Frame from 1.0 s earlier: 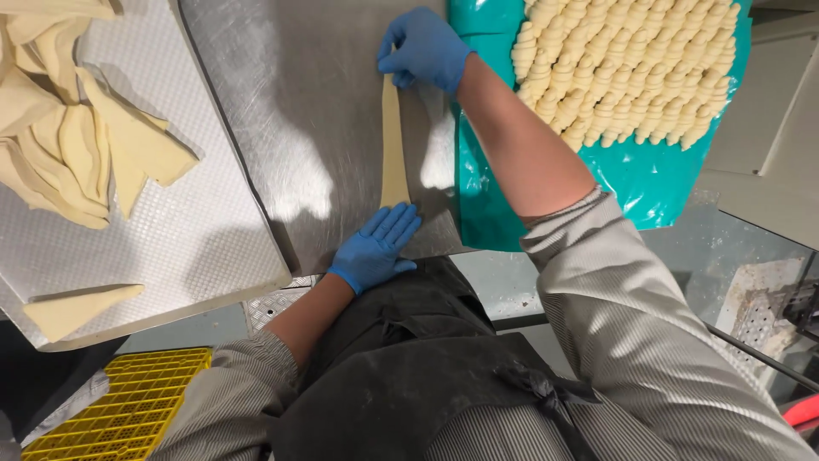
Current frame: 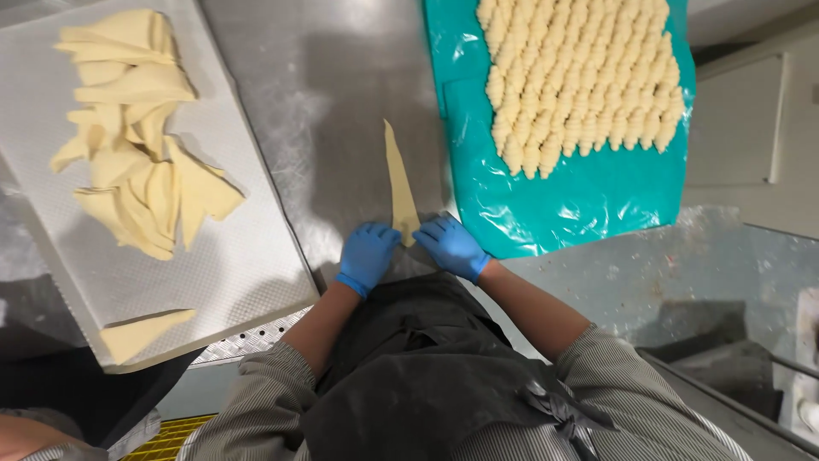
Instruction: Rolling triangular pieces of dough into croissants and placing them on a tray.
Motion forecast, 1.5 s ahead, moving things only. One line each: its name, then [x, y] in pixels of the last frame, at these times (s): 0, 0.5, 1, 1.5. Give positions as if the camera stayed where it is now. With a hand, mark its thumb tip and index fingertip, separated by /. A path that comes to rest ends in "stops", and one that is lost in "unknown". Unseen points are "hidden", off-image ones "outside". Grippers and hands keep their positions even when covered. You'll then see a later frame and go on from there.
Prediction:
long stretched dough triangle: [401, 192] [403, 183] [399, 177] [396, 173]
left hand: [396, 244]/[397, 239] [401, 259]/[404, 233] [401, 253]/[401, 222] [395, 242]/[393, 210]
right hand: [428, 246]/[416, 236] [421, 267]/[415, 235] [412, 257]/[410, 223] [405, 242]/[405, 208]

